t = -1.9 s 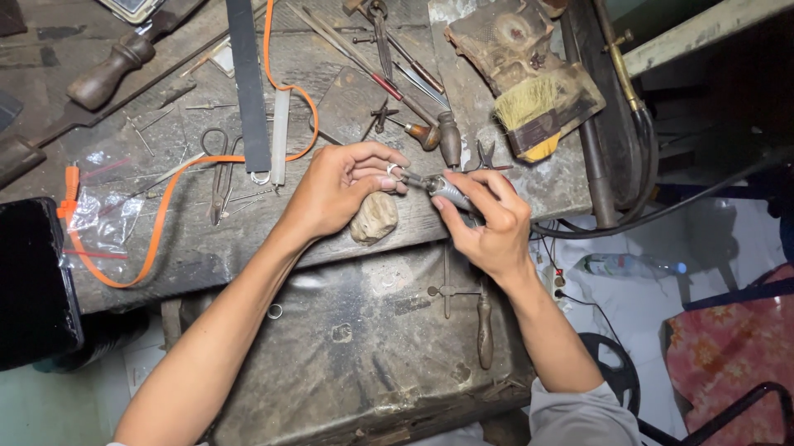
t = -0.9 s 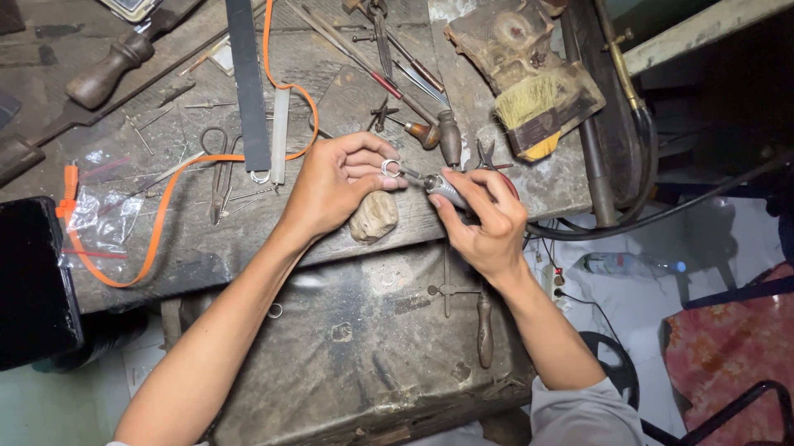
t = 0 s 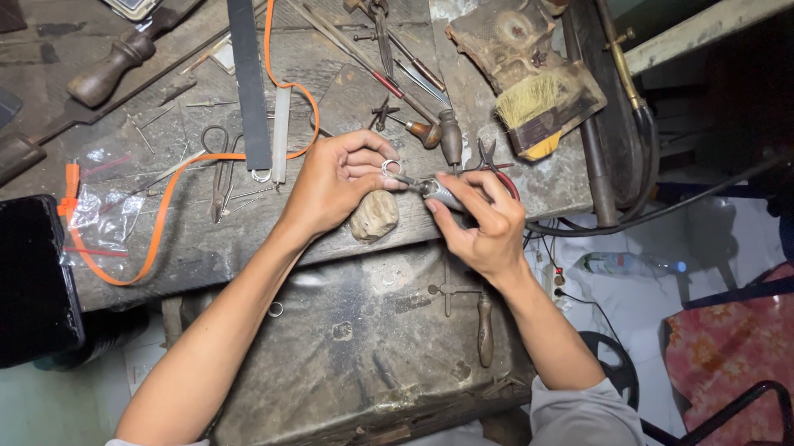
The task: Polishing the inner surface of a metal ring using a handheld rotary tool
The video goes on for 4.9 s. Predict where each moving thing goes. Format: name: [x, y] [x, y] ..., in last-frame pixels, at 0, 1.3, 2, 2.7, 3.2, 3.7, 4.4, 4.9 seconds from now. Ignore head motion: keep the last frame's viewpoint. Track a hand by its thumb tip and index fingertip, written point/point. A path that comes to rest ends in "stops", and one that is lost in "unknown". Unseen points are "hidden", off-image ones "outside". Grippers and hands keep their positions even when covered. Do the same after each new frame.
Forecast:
silver metal ring: [391, 167] [395, 161] [382, 155] [371, 168] [370, 161] [375, 162] [379, 173] [373, 162]
gray handheld rotary tool: [444, 195] [462, 189] stops
left hand: [396, 183]/[398, 155] [391, 175]/[400, 146] [382, 177]/[381, 140] [368, 166]/[378, 145] [364, 161]/[375, 149] [377, 173]/[377, 143] [379, 185]/[376, 135] [360, 165]/[380, 146]
right hand: [430, 195]/[436, 176] [445, 189]/[458, 164] stops

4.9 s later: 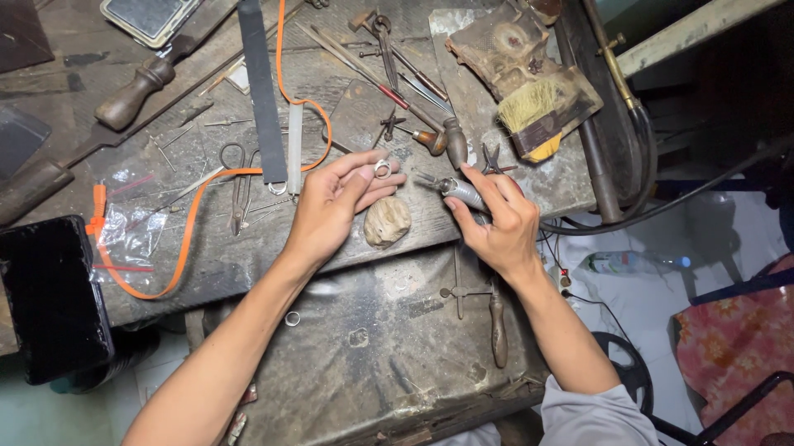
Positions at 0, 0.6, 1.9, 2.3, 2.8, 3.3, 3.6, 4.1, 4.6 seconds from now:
silver metal ring: [382, 170] [379, 169] [377, 164] [384, 173] [391, 171] [390, 174] [393, 175] [393, 182] [396, 185]
left hand: [370, 173]/[388, 155] [373, 172]/[384, 156] [375, 174]/[378, 146] [383, 185]/[377, 140] [392, 185]/[392, 154] [384, 177]/[394, 158] [390, 179]/[400, 163] [390, 181]/[395, 166] [392, 184]/[399, 170]
right hand: [449, 197]/[460, 170] [448, 196]/[460, 170] [448, 197]/[460, 170] [448, 196]/[459, 169] [452, 195]/[468, 166] [456, 201]/[456, 179] [451, 205]/[451, 187] stops

